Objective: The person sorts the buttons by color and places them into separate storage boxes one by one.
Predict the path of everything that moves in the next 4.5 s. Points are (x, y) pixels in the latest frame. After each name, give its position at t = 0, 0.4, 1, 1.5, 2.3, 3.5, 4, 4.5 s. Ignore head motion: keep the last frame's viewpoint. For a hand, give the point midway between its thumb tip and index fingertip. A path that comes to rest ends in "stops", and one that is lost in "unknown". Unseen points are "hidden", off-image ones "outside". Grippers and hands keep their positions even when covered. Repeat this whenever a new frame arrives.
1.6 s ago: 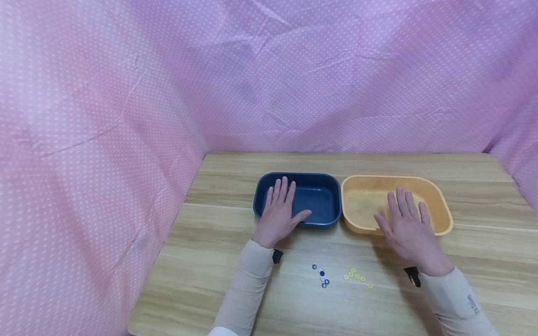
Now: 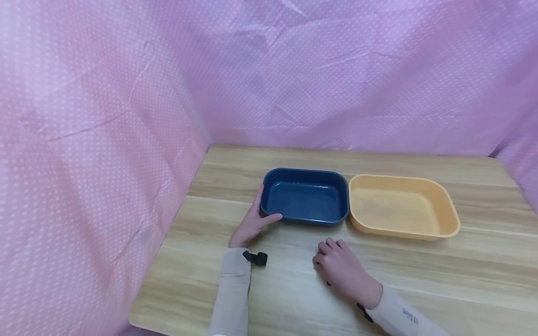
small blue button: hidden hidden hidden hidden (321, 231) (321, 190) (310, 195) (312, 197)
right hand: (317, 268) (318, 266) (320, 262) (320, 261) (323, 233) (321, 192) (312, 196) (313, 197)

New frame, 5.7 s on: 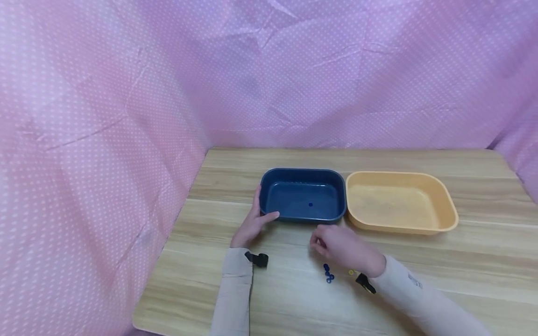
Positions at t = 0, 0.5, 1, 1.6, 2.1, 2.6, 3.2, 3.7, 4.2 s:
right hand: (312, 248) (323, 269) (323, 270) (324, 271) (324, 268) (329, 264) stops

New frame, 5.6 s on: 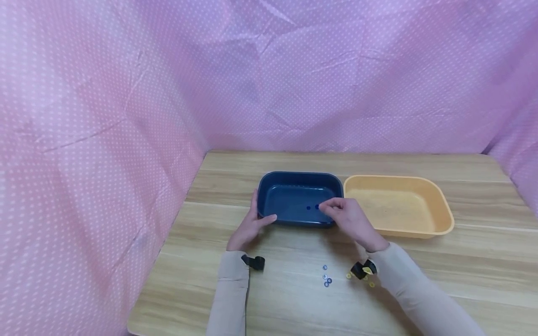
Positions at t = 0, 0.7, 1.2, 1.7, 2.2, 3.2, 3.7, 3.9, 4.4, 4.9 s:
small dark blue button: (317, 206) (320, 201) (319, 221) stops
right hand: (320, 209) (322, 203) (323, 201) (322, 203) (315, 228) (315, 257) (317, 265) (321, 267) (327, 272) (334, 273)

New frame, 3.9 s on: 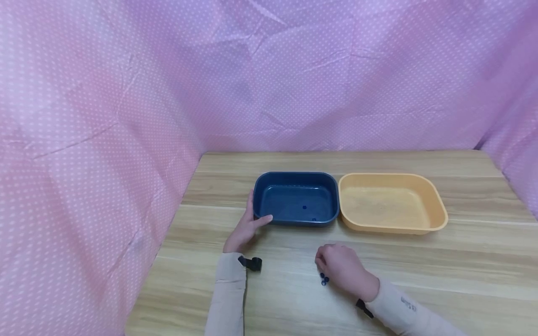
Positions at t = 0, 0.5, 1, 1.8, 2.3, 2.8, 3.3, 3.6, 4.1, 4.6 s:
small blue button: hidden hidden hidden hidden hidden hidden hidden hidden (310, 243) (312, 222)
right hand: (316, 265) (322, 271) (329, 271) (330, 272) (328, 274) (326, 272) (327, 271) (323, 264) (311, 248) (314, 225)

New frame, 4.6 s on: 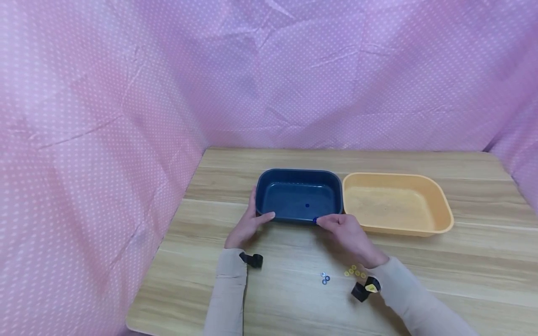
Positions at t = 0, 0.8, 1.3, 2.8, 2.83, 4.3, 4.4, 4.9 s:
small blue button: (315, 220) (321, 203) (314, 212) stops
right hand: (317, 223) (322, 206) (322, 204) (323, 221) (323, 222) (325, 275) (325, 276) (328, 281)

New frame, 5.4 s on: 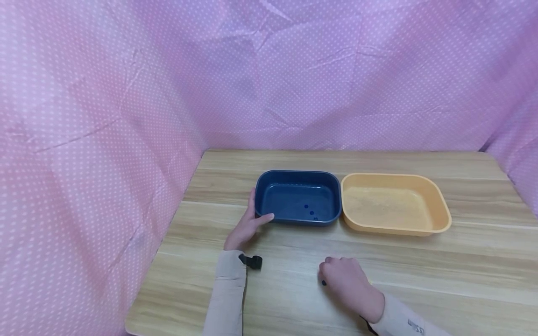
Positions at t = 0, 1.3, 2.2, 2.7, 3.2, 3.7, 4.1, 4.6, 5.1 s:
small blue button: hidden hidden hidden (316, 258) (315, 236) (319, 212) (321, 205) (324, 201) (320, 215)
right hand: (331, 282) (328, 278) (327, 276) (318, 264) (318, 238) (322, 216) (325, 213) (326, 207) (327, 206)

